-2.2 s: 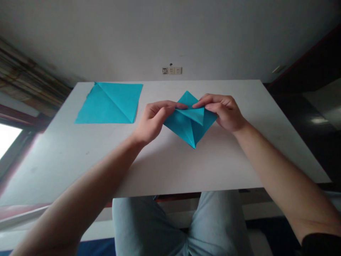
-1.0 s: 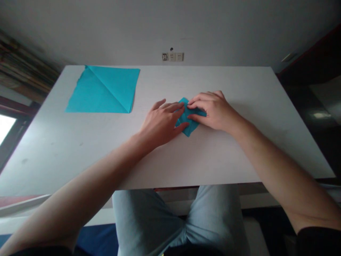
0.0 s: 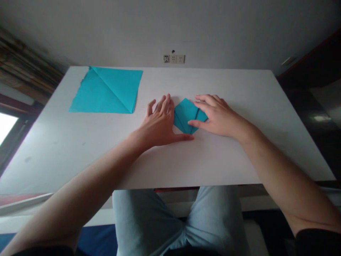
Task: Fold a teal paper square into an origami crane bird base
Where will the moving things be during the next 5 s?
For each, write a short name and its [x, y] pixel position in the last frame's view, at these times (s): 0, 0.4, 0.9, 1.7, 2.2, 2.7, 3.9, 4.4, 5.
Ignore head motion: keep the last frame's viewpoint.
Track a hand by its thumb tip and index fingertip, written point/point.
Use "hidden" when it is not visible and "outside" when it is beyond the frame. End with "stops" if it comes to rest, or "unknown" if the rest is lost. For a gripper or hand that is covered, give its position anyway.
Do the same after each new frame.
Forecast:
folded teal origami paper: [187, 117] [186, 118] [188, 113] [190, 110] [188, 114] [186, 114] [192, 124] [196, 128] [203, 136]
left hand: [190, 135]/[174, 100] [184, 124]/[175, 105] [184, 106]/[181, 103] [186, 126]/[190, 118] [183, 121]/[186, 112] [182, 116]/[183, 106] [188, 128]/[187, 113] [184, 122]/[186, 113] [186, 127]/[188, 125]
right hand: [189, 123]/[188, 104] [190, 118]/[193, 108] [194, 108]/[197, 106] [198, 120]/[190, 115] [198, 126]/[188, 108] [196, 115]/[199, 113] [197, 115]/[197, 111] [201, 116]/[199, 116] [204, 120]/[198, 125]

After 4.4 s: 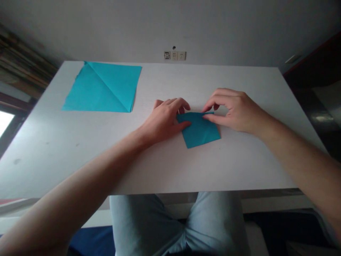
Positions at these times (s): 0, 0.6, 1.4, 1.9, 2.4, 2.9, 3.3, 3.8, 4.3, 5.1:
folded teal origami paper: [199, 129] [205, 137] [206, 143] [204, 139] [202, 136] [203, 135] [203, 136] [201, 134] [201, 137] [202, 139]
left hand: [186, 122]/[188, 112] [188, 128]/[190, 126] [193, 129]/[193, 129] [216, 202]/[208, 156] [212, 185]/[202, 144] [212, 191]/[202, 145] [205, 180]/[199, 142] [185, 140]/[185, 131] [184, 124]/[186, 126] [192, 140]/[197, 133]
right hand: [204, 116]/[202, 116] [207, 120]/[201, 125] [210, 131]/[202, 135] [208, 129]/[200, 131] [208, 128]/[196, 129] [208, 131]/[199, 131] [211, 129]/[201, 129] [213, 128]/[205, 130] [210, 129]/[210, 132] [213, 131]/[208, 139]

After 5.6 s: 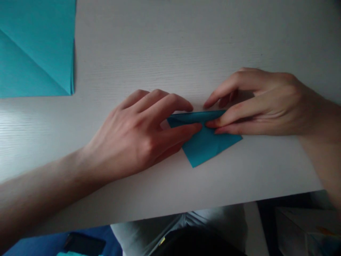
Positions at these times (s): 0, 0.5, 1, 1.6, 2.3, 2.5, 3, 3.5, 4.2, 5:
left hand: [187, 139]/[193, 125] [211, 193]/[209, 153] [210, 208]/[207, 156] [205, 204]/[203, 146] [164, 103]/[166, 106] [159, 103]/[161, 110] [160, 101]/[169, 102] [200, 169]/[201, 122] [200, 169]/[198, 121] [198, 167]/[201, 121]
right hand: [220, 125]/[214, 131] [221, 126]/[216, 131] [222, 126]/[217, 132] [225, 126]/[221, 132] [224, 129]/[216, 132] [226, 128]/[216, 133] [228, 128]/[215, 132] [225, 127]/[218, 134] [227, 127]/[219, 133] [227, 127]/[218, 131]

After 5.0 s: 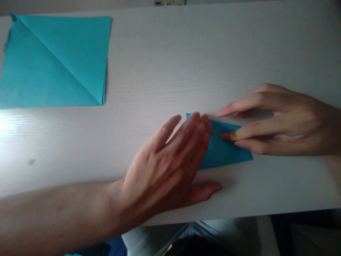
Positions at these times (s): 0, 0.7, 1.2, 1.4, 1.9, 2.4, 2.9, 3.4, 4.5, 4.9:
folded teal origami paper: [217, 143] [216, 144] [219, 143] [223, 144] [232, 177] [232, 174] [230, 176] [232, 185] [232, 168] [231, 164]
left hand: [212, 176]/[216, 132] [211, 182]/[218, 129] [213, 179]/[222, 129] [218, 180]/[214, 134] [220, 188]/[222, 166] [221, 195]/[228, 158] [216, 192]/[226, 161] [212, 193]/[231, 177] [252, 206]/[233, 170] [240, 197]/[239, 171]
right hand: [242, 139]/[233, 142] [249, 144]/[232, 144] [252, 167]/[254, 132] [236, 186]/[237, 161] [240, 199]/[236, 185] [253, 187]/[241, 177] [254, 199]/[248, 185] [261, 204]/[252, 201] [237, 156]/[234, 154] [234, 154]/[235, 152]

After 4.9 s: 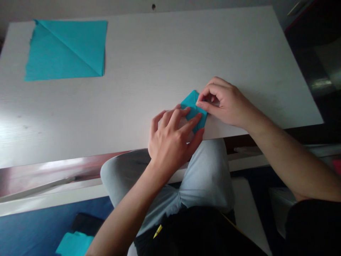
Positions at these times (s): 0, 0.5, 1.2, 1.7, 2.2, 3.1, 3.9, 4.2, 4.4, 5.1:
folded teal origami paper: [194, 111] [196, 110] [195, 107] [195, 107] [195, 107] [195, 106] [194, 106] [195, 105] [195, 104] [189, 99]
left hand: [199, 126]/[201, 117] [197, 126]/[199, 116] [196, 124]/[199, 111] [196, 134]/[198, 110] [191, 127]/[197, 109] [195, 125]/[197, 110] [200, 128]/[198, 111] [199, 122]/[198, 111] [199, 121]/[198, 111] [174, 110]/[185, 100]
right hand: [195, 104]/[197, 104] [211, 129]/[201, 111] [207, 130]/[195, 115] [208, 132]/[198, 125] [208, 134]/[198, 130] [208, 144]/[199, 126] [211, 123]/[201, 103] [206, 130]/[202, 101] [208, 132]/[198, 112] [212, 84]/[206, 59]

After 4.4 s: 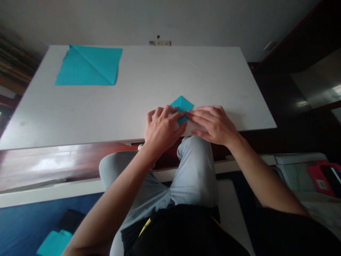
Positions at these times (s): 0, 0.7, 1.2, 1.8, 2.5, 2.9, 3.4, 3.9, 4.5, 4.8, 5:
folded teal origami paper: [182, 109] [178, 106] [173, 93] [172, 92] [172, 87] [171, 87] [171, 88] [172, 88] [172, 87] [171, 86] [170, 85]
left hand: [184, 122]/[185, 115] [166, 112]/[176, 106] [161, 78]/[163, 75] [163, 94]/[165, 82] [162, 86]/[165, 80] [166, 94]/[169, 84] [167, 101]/[159, 71] [168, 96]/[169, 88] [168, 93]/[171, 94] [167, 96]/[169, 94] [168, 96]/[169, 93]
right hand: [191, 130]/[185, 115] [194, 95]/[190, 78] [176, 93]/[171, 87] [177, 90]/[168, 77] [179, 88]/[175, 81] [178, 92]/[172, 85] [177, 98]/[175, 84] [177, 98]/[174, 86] [174, 102]/[173, 94] [172, 98]/[173, 98] [172, 97]/[171, 98]

